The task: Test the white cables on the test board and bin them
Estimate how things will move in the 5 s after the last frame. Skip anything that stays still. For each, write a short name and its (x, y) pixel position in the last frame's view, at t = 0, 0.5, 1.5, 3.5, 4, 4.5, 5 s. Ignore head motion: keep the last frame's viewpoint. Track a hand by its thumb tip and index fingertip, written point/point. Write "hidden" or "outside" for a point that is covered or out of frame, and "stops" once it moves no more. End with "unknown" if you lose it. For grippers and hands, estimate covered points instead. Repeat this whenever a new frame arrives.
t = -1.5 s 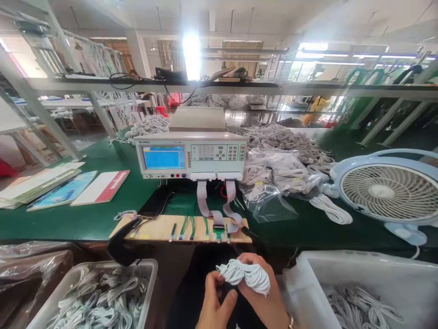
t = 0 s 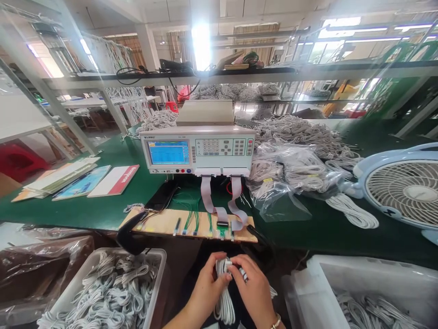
coiled white cable: (224, 294) (223, 281) (236, 272) hidden hidden hidden hidden
coiled white cable: (270, 292) (272, 288) (256, 290) (188, 288) (220, 284) (221, 282) (230, 283)
left hand: (229, 272)/(226, 256) (224, 253)/(227, 257) (223, 242)/(221, 250) (185, 309)/(184, 275) (229, 283)/(223, 255) (234, 281)/(231, 266) (230, 264)/(227, 266)
right hand: (232, 266)/(230, 263) (237, 268)/(237, 266) (239, 251)/(236, 247) (181, 266)/(185, 270) (228, 270)/(225, 257) (229, 263)/(226, 265) (232, 259)/(230, 259)

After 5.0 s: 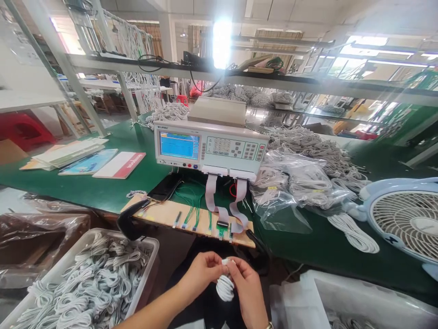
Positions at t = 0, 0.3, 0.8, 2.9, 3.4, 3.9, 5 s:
coiled white cable: (224, 283) (229, 271) (229, 261) hidden hidden hidden hidden
coiled white cable: hidden hidden hidden hidden hidden outside (195, 269)
coiled white cable: hidden hidden hidden hidden hidden outside (194, 304)
left hand: (227, 265)/(223, 266) (226, 252)/(222, 258) (221, 244)/(217, 250) unknown
right hand: (230, 261)/(226, 260) (231, 252)/(227, 251) (231, 243)/(226, 241) (288, 294)/(279, 284) outside outside/(380, 325) (201, 311)/(192, 298)

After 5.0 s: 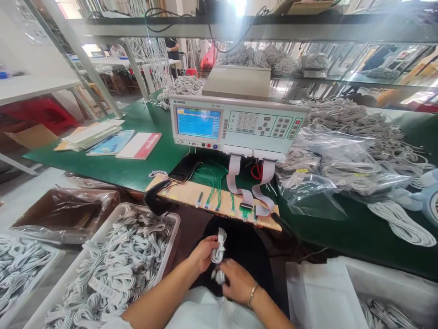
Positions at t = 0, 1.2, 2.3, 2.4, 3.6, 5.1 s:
coiled white cable: (219, 247) (231, 258) (256, 249) (255, 248) (256, 247) hidden
coiled white cable: (219, 276) (274, 275) (277, 277) (278, 277) (274, 273) hidden
left hand: (221, 242)/(221, 238) (236, 240)/(233, 248) (252, 233)/(247, 237) (251, 232)/(246, 237) (249, 226)/(244, 233) unknown
right hand: (226, 283)/(218, 271) (240, 258)/(232, 252) (260, 234)/(254, 230) stops

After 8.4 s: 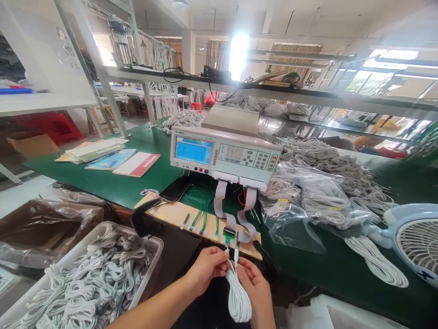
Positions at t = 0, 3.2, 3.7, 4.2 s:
right hand: (239, 266)/(237, 259) outside unknown

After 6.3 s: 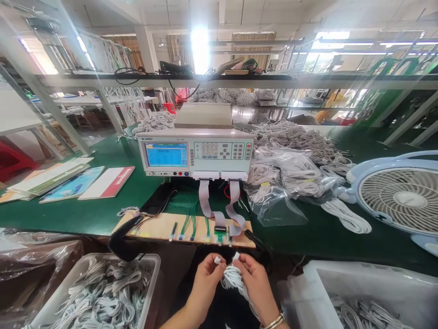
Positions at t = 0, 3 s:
coiled white cable: (255, 306) (209, 280)
left hand: (226, 263)/(225, 264) (198, 283)/(198, 296)
right hand: (234, 260)/(231, 263) (183, 314)/(174, 312)

